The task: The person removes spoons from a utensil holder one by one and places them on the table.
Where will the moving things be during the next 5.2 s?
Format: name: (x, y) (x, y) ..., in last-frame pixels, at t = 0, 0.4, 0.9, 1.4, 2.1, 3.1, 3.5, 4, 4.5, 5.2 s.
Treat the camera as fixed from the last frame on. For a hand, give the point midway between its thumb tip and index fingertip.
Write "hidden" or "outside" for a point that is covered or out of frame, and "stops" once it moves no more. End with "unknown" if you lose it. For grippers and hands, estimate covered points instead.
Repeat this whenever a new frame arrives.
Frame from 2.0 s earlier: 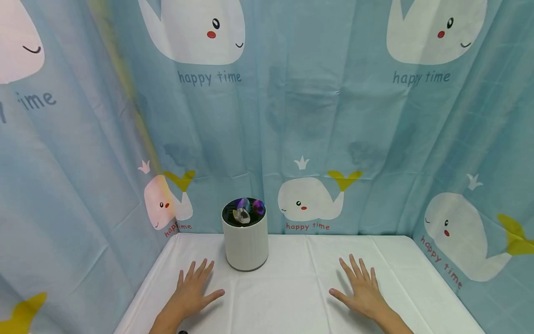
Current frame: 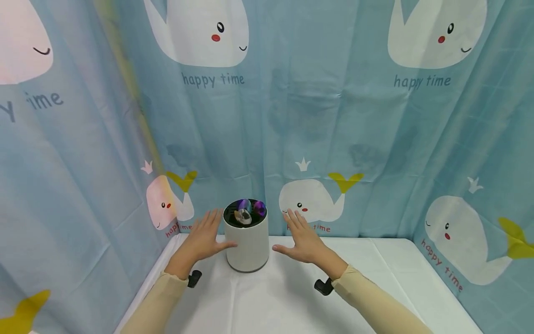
white cylindrical utensil holder: (247, 240) (247, 240) (247, 240) (247, 241) (253, 241) (279, 242) stops
gold spoon: (236, 214) (236, 214) (236, 214) (236, 214) (236, 214) (236, 214) (236, 214) (236, 214) (236, 214) (278, 217)
left hand: (222, 228) (228, 223) (232, 222) (234, 222) (241, 220) (269, 221) (271, 221) (271, 222) (267, 217) (269, 222)
right hand: (274, 232) (259, 226) (254, 222) unknown

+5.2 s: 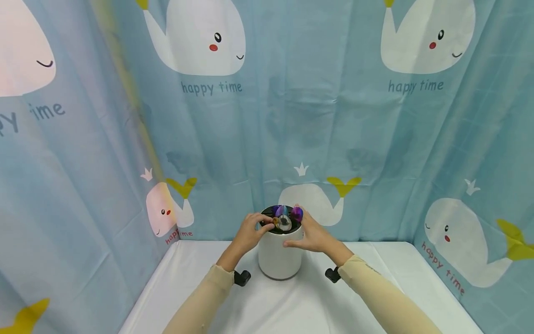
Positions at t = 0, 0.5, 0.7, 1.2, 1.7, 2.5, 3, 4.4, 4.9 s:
gold spoon: (276, 221) (276, 216) (274, 212) (267, 206) (248, 201) (240, 241) (244, 266) (246, 285) (245, 286)
left hand: (268, 227) (268, 223) (266, 217) (254, 203) (230, 198) (227, 221) (234, 243) (237, 264) (234, 266)

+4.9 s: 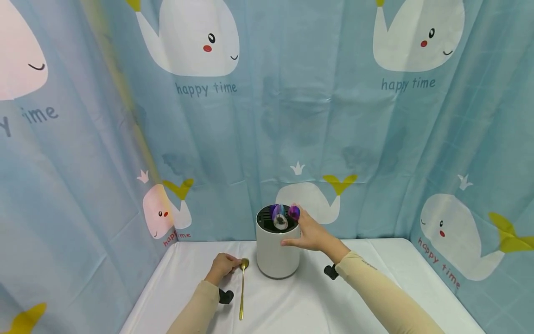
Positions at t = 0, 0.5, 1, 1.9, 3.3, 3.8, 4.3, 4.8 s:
silver spoon with dark handle: (280, 222) (280, 222) (280, 222) (280, 222) (279, 219) (273, 214) (263, 210) (251, 207)
left hand: (233, 266) (235, 248) (243, 230) (269, 226) (269, 226) (263, 216) (248, 209) (233, 206)

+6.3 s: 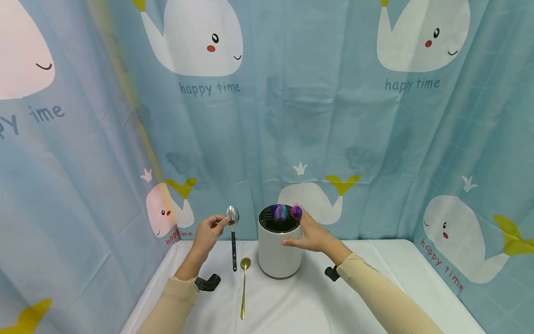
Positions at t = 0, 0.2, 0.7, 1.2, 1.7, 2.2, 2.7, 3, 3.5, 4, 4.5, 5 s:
silver spoon with dark handle: (234, 237) (236, 245) (238, 263) (238, 272) (234, 282) (231, 285) (231, 292) stops
left hand: (222, 223) (223, 231) (226, 248) (226, 254) (225, 264) (224, 266) (223, 266) (224, 255) (240, 225) (259, 219) (266, 220) (270, 223)

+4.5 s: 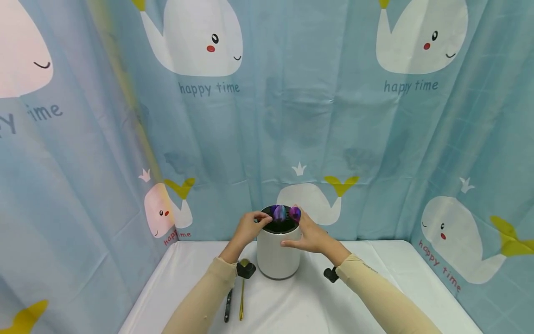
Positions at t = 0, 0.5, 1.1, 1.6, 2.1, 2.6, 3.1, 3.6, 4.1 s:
large iridescent purple spoon: (279, 213) (279, 213) (281, 215) (277, 215) (272, 212) (261, 203) (253, 199) (244, 201) (241, 222)
left hand: (265, 221) (269, 223) (270, 226) (267, 225) (262, 218) (252, 204) (240, 197) (230, 195) (229, 211)

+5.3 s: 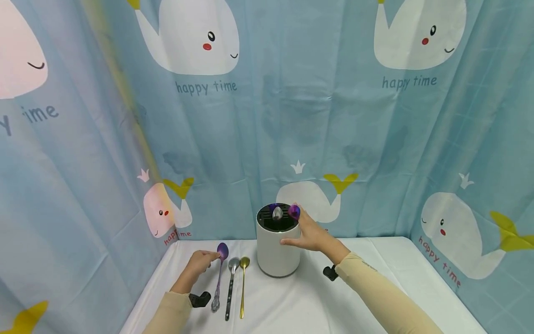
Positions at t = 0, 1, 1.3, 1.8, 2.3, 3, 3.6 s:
large iridescent purple spoon: (219, 274) (218, 284) (218, 285) (217, 286) (217, 286) (217, 286) hidden
left hand: (213, 258) (211, 271) (209, 272) (208, 270) (217, 252) (246, 225) (263, 222)

